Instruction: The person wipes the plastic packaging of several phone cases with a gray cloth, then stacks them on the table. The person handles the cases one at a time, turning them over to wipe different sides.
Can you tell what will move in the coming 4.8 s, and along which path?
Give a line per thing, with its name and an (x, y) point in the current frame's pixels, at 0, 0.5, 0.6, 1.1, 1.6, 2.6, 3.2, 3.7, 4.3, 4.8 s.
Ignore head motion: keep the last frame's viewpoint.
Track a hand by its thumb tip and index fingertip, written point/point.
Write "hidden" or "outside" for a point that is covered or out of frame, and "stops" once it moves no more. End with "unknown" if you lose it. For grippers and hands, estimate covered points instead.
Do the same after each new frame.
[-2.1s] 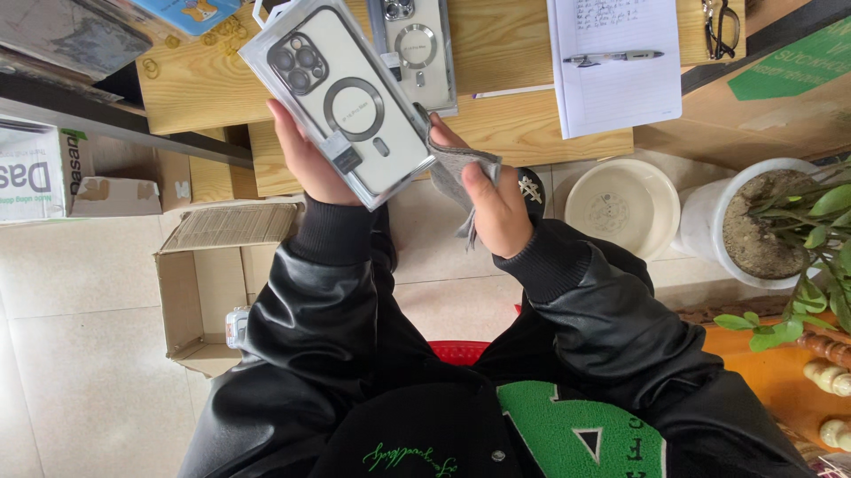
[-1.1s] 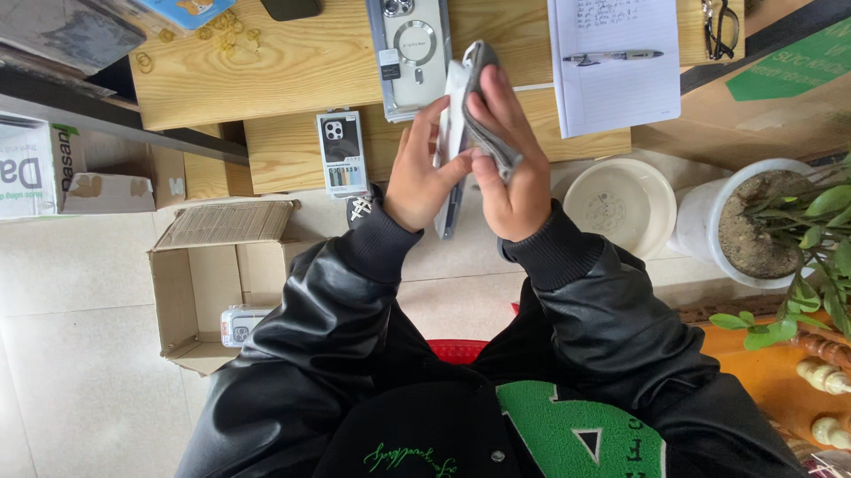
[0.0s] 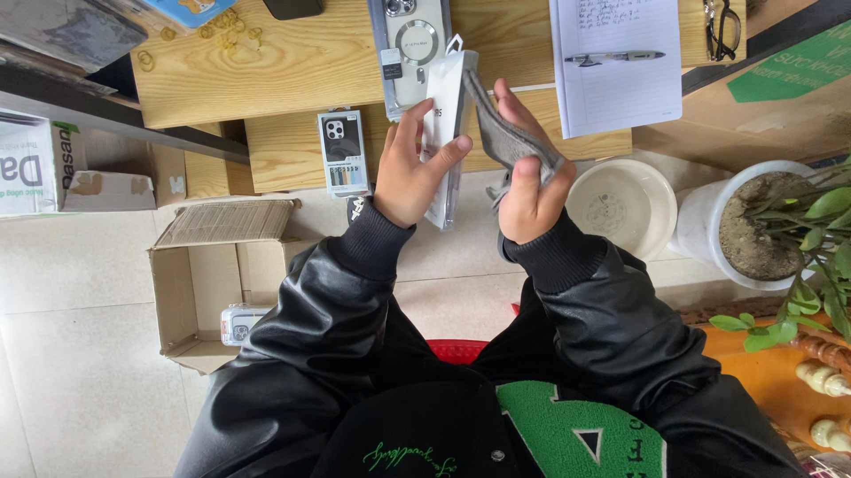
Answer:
black-rimmed phone case in plastic package: (448, 135) (459, 143) (457, 143) (434, 119) (362, 99) (449, 136) (447, 139) (449, 140) (452, 141) (454, 145)
gray cloth: (505, 135) (494, 126) (490, 126) (452, 162) (426, 219) (492, 125) (481, 126) (493, 130) (516, 143) (491, 132)
left hand: (466, 148)/(433, 107) (485, 176)/(452, 114) (484, 174)/(449, 113) (411, 118)/(416, 91) (345, 92)/(356, 85) (481, 164)/(430, 105) (449, 142)/(434, 105) (470, 152)/(432, 107) (473, 154)/(434, 109) (482, 165)/(442, 108)
right hand: (529, 165)/(504, 110) (496, 152)/(483, 103) (493, 153)/(476, 105) (457, 199)/(429, 160) (428, 252)/(400, 229) (493, 153)/(480, 110) (473, 162)/(468, 112) (500, 170)/(477, 114) (549, 172)/(515, 119) (501, 166)/(476, 117)

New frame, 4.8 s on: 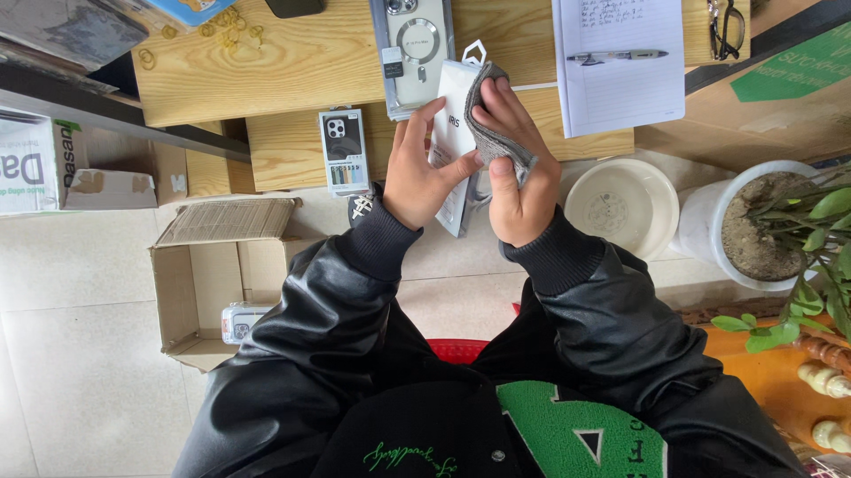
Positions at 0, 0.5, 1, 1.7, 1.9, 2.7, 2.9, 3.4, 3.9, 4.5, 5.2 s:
black-rimmed phone case in plastic package: (455, 143) (436, 117) (363, 100) (360, 113) (375, 117) (466, 162) (464, 180) (472, 184) (473, 179) (458, 143) (482, 149)
gray cloth: (492, 130) (459, 160) (427, 210) (493, 140) (417, 190) (469, 157) (484, 144) (511, 127) (538, 104) (509, 126) (563, 112)
left hand: (483, 164)/(443, 107) (421, 119)/(413, 95) (337, 94)/(373, 108) (302, 99)/(369, 82) (323, 104)/(394, 91) (437, 124)/(470, 112) (452, 151)/(490, 157) (464, 163)/(473, 192) (453, 166)/(501, 141) (484, 160)/(428, 95) (449, 148)/(452, 117)
right hand: (501, 165)/(477, 116) (464, 183)/(438, 147) (431, 239)/(403, 212) (514, 159)/(481, 124) (419, 263)/(379, 207) (438, 201)/(432, 129) (461, 173)/(463, 107) (495, 145)/(501, 79) (535, 110)/(540, 62) (501, 124)/(484, 100) (557, 100)/(540, 96)

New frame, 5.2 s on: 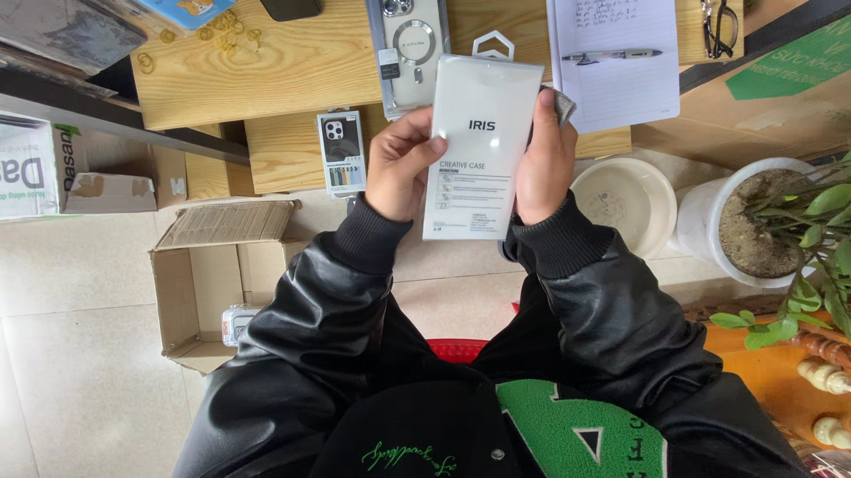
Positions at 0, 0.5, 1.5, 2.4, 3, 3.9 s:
black-rimmed phone case in plastic package: (479, 149) (469, 160) (454, 162) stops
gray cloth: (558, 112) (528, 126) (511, 133) (506, 133) stops
left hand: (446, 148)/(449, 117) (449, 158)/(468, 116) (408, 120)/(474, 128) (410, 117)/(473, 123) (417, 127)/(469, 108) (420, 129)/(472, 109)
right hand: (552, 99)/(536, 96) (516, 109)/(495, 128) (524, 100)/(493, 89) (528, 115)/(509, 82) (503, 120)/(486, 96) (506, 121)/(483, 96)

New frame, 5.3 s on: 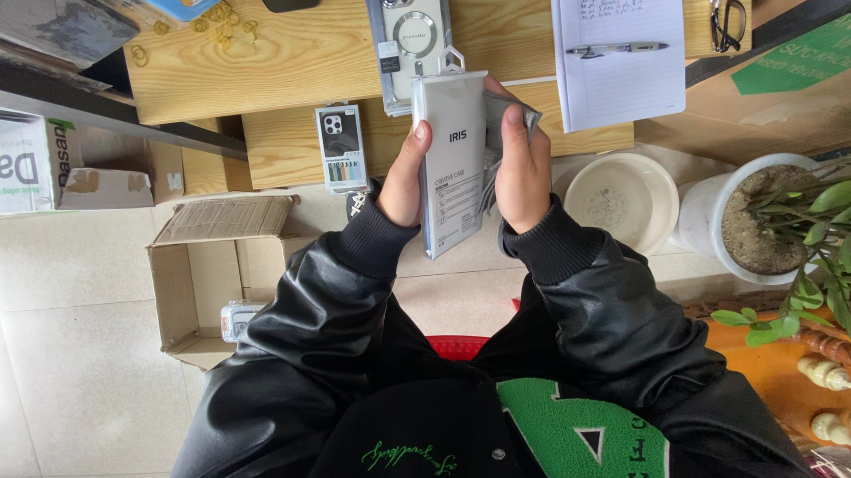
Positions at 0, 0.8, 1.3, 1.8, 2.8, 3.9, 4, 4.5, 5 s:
left hand: (429, 125)/(445, 85) (448, 144)/(471, 103) (448, 147)/(472, 103) (448, 146)/(468, 100) (444, 145)/(465, 98) (448, 135)/(455, 92) (448, 135)/(455, 91) (449, 135)/(458, 95) (447, 141)/(464, 106)
right hand: (515, 110)/(497, 81) (540, 105)/(504, 85) (536, 105)/(503, 83) (529, 106)/(501, 85) (532, 108)/(505, 82) (518, 112)/(496, 86) (515, 111)/(490, 89) (515, 111)/(490, 86) (510, 113)/(484, 93)

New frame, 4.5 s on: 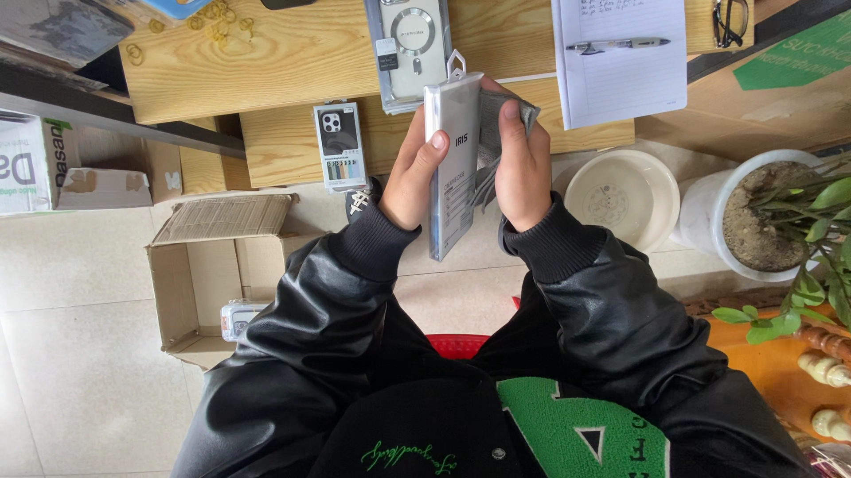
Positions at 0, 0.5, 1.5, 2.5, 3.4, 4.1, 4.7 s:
black-rimmed phone case in plastic package: (453, 162) (454, 163) (454, 164) (454, 164) (467, 178) (389, 123) (334, 110)
gray cloth: (497, 130) (495, 131) (492, 133) (492, 133) (476, 113) (413, 185) (426, 168)
left hand: (447, 133)/(456, 92) (445, 139)/(462, 103) (448, 141)/(461, 101) (447, 139)/(460, 103) (437, 144)/(476, 115) (311, 97)/(403, 82) (258, 97)/(344, 62)
right hand: (514, 108)/(489, 83) (508, 110)/(482, 90) (502, 112)/(482, 91) (503, 112)/(480, 92) (466, 167)/(452, 93) (392, 263)/(358, 218) (427, 213)/(402, 178)

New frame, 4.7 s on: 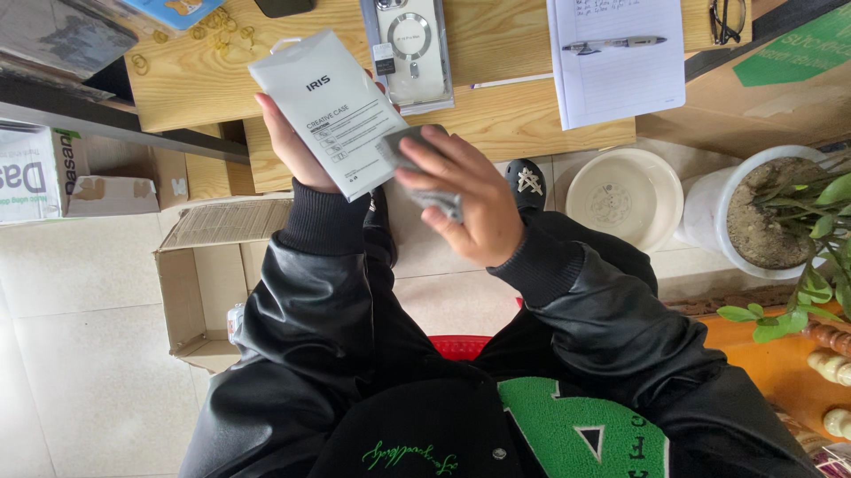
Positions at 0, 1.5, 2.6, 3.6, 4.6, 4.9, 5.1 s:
black-rimmed phone case in plastic package: (332, 116) (452, 123) (399, 109) (466, 162) (321, 102) (343, 104) (344, 106)
gray cloth: (423, 170) (496, 166) (470, 159) (503, 99) (482, 136) (521, 50) (513, 46)
left hand: (258, 104)/(341, 68) (481, 176)/(423, 67) (452, 138)/(344, 51) (449, 136)/(483, 110) (256, 96)/(327, 73) (285, 97)/(343, 61) (287, 96)/(345, 60)
right hand: (424, 214)/(399, 180) (536, 190)/(482, 128) (492, 156)/(460, 123) (487, 159)/(471, 78) (511, 86)/(512, 134) (547, 52)/(534, 60) (511, 75)/(522, 73)

